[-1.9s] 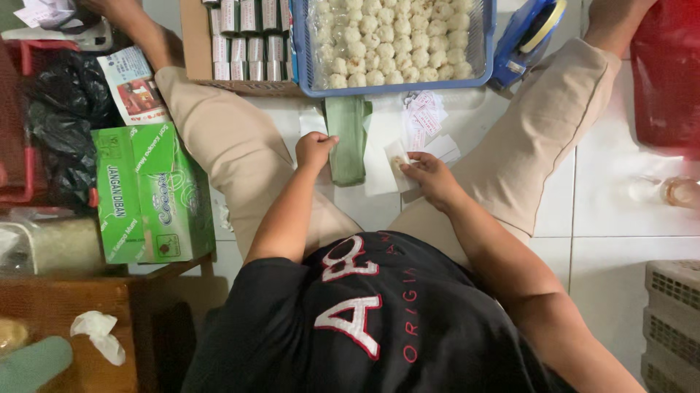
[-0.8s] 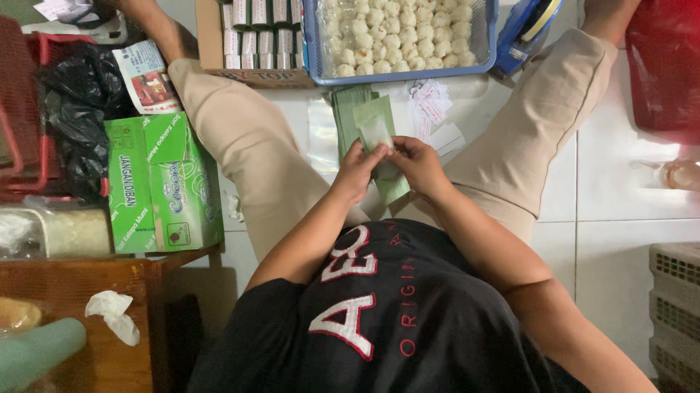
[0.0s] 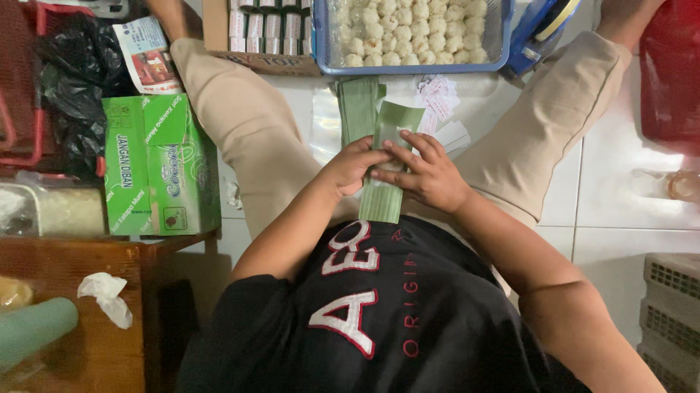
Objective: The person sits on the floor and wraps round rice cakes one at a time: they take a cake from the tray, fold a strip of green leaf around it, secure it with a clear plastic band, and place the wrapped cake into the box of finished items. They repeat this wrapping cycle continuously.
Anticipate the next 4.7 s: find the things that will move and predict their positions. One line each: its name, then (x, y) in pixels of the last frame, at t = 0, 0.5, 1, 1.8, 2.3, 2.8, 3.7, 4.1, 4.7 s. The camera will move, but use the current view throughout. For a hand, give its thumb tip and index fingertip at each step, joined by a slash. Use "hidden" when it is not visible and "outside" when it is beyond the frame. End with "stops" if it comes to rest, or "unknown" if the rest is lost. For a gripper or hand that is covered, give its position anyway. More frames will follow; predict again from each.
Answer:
green leaf wrapper: (389, 162) (402, 156) (404, 167) (396, 171) (394, 165) (401, 164) (399, 171) (389, 167) (390, 162)
clear plastic band: (325, 118) (325, 118) (325, 118) (325, 118) (325, 118) (325, 118) (325, 118) (325, 131) (330, 132)
left hand: (388, 151)/(396, 145) (385, 143)/(402, 150) (402, 173)/(403, 158) (397, 169)/(402, 158) (384, 165)/(396, 146) (396, 172)/(396, 151) (322, 132)/(310, 133) (301, 127)/(300, 127) (298, 125)/(293, 120)
right hand: (402, 182)/(375, 173) (402, 171)/(410, 154) (416, 168)/(421, 164) (415, 177)/(405, 161) (407, 189)/(407, 165) (412, 172)/(407, 155) (407, 170)/(404, 165) (396, 166)/(394, 161) (397, 161)/(394, 157)

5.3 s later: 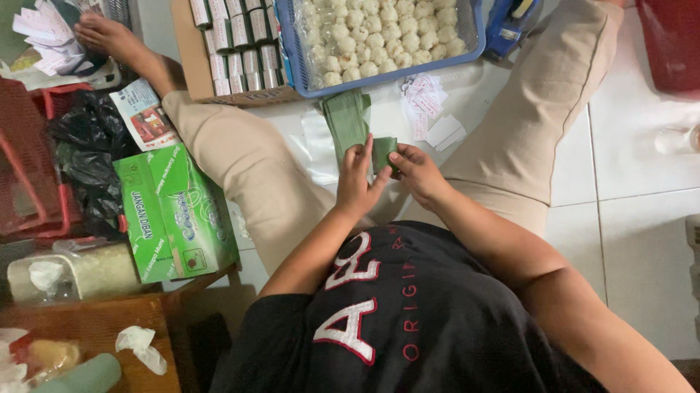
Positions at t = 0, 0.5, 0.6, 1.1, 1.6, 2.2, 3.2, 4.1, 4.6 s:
clear plastic band: (374, 162) (390, 156) (390, 155) (390, 157) (378, 156) (368, 148) (367, 149) (366, 165) (363, 170)
left hand: (385, 168)/(370, 137) (381, 152)/(374, 140) (382, 152)/(376, 141) (385, 159)/(383, 146) (384, 162)/(377, 144) (370, 166)/(360, 147) (372, 165)/(363, 147) (378, 161)/(366, 134) (381, 160)/(367, 133)
right hand: (394, 155)/(387, 149) (398, 155)/(391, 145) (398, 154)/(389, 144) (399, 157)/(389, 148) (395, 157)/(392, 151) (440, 115)/(453, 103) (444, 106)/(446, 104) (405, 148)/(409, 146) (395, 156)/(401, 152)

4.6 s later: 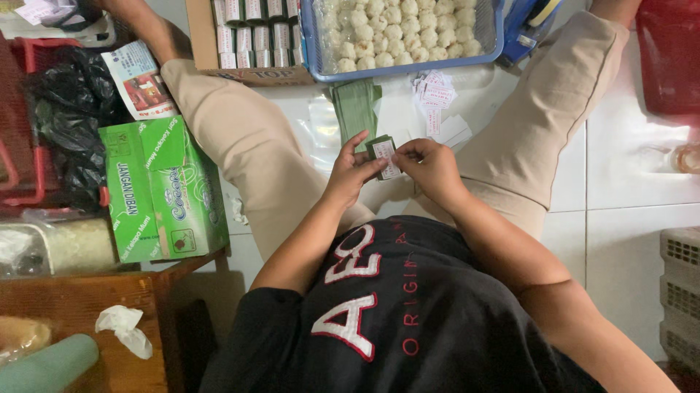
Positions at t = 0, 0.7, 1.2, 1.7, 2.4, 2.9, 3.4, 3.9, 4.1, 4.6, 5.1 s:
green leaf wrapper: (382, 157) (374, 160) (390, 172) (385, 170) (384, 171) (388, 169) (386, 175) (383, 180) (379, 177) (377, 174) (385, 161)
printed paper label: (386, 158) (379, 165) (394, 177) (391, 177) (384, 171) hidden hidden hidden hidden hidden hidden
piece of clear tape: hidden hidden hidden hidden hidden hidden hidden hidden hidden (521, 62) (485, 86)
left hand: (380, 161)/(366, 133) (384, 167)/(378, 145) (389, 171)/(385, 159) (384, 169)/(382, 161) (380, 160)/(381, 154) (380, 172)/(381, 156) (388, 182)/(388, 166) (381, 182)/(380, 169) (378, 180)/(377, 167) (376, 177)/(375, 165) (384, 163)/(380, 152)
right hand: (396, 158)/(401, 154) (395, 167)/(389, 151) (422, 155)/(408, 126) (397, 165)/(393, 160) (398, 190)/(388, 174) (398, 180)/(396, 160) (400, 182)/(396, 167) (511, 65)/(524, 57) (523, 42)/(525, 47) (522, 55)/(521, 61) (472, 77)/(486, 67)

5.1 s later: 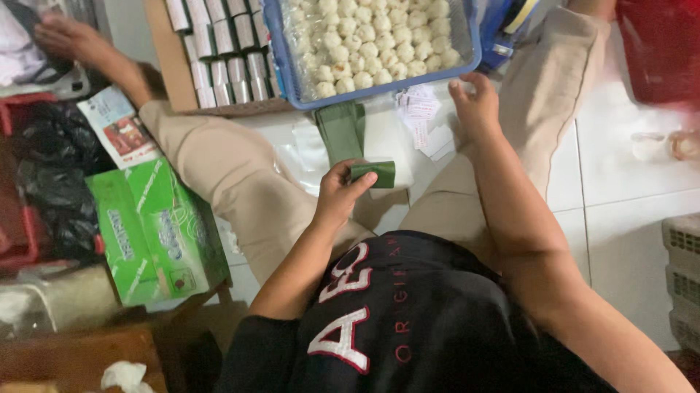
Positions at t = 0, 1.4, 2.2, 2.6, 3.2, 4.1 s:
green leaf wrapper: (373, 175) (382, 172) (384, 187) (388, 194) (365, 178) hidden
printed paper label: hidden (378, 167) (383, 181) (385, 188) (362, 174) hidden
piece of clear tape: (467, 87) (392, 175) hidden hidden hidden hidden
left hand: (372, 178)/(368, 166) (380, 187)/(380, 183) (386, 193)/(377, 172) (386, 209)/(376, 173) (369, 195)/(367, 154) (205, 64)/(179, 53)
right hand: (453, 80)/(466, 68) (396, 179)/(402, 148) (400, 178)/(390, 166) (398, 206)/(394, 182) (383, 196)/(371, 150) (385, 182)/(379, 154)

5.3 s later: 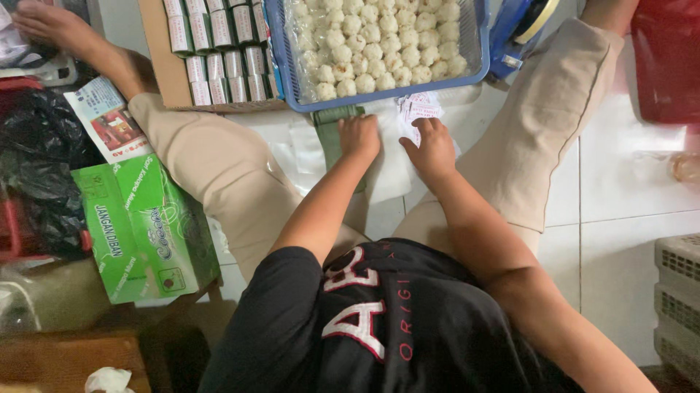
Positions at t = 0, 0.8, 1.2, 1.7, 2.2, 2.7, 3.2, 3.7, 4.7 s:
translucent plastic sheet: (386, 158) (290, 119) (257, 14) (319, 52) (314, 60) (315, 63) (315, 64) (308, 62) (314, 80)
round white rice cake: (325, 92) (325, 92) (325, 92) (325, 92) (325, 92) (325, 92) (325, 90) (321, 72) (317, 73)
left hand: (377, 129)/(376, 122) (260, 114)/(262, 96) (296, 33)/outside (334, 65)/(326, 75) (338, 98)/(332, 82) (346, 95)/(334, 82) (335, 88)/(336, 80) (328, 82)/(324, 64) (323, 80)/(323, 67)
right hand: (402, 142)/(413, 124) (396, 136)/(383, 138) (400, 126)/(392, 126) (394, 125)/(398, 107) (400, 125)/(403, 109) (401, 125)/(405, 110) (401, 126)/(404, 110) (400, 124)/(404, 110) (354, 106)/(355, 82)

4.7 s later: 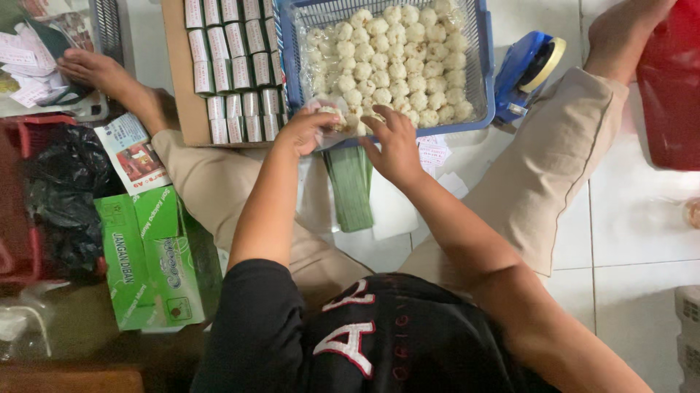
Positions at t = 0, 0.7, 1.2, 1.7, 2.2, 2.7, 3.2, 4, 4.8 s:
translucent plastic sheet: (327, 118) (332, 129) (368, 149) (400, 236) (394, 206) (397, 207) (401, 219) (406, 245) (390, 220)
round white rice cake: (330, 117) (325, 121) (362, 158) (395, 247) (393, 267) (389, 265) (384, 262) (390, 268) (378, 233)
left hand: (336, 115)/(337, 103) (344, 120)/(337, 111) (364, 143)/(377, 128) (386, 226)/(402, 188) (390, 217)/(408, 187) (384, 200)/(411, 186) (372, 226)/(403, 175) (377, 209)/(406, 194) (370, 190)/(392, 174)
right hand: (365, 141)/(366, 120) (357, 131)/(356, 120) (376, 162)/(372, 152) (410, 188)/(394, 189) (400, 253)/(403, 220) (413, 247)/(391, 228) (431, 261)/(414, 262) (398, 247)/(394, 224) (422, 282)/(395, 277)

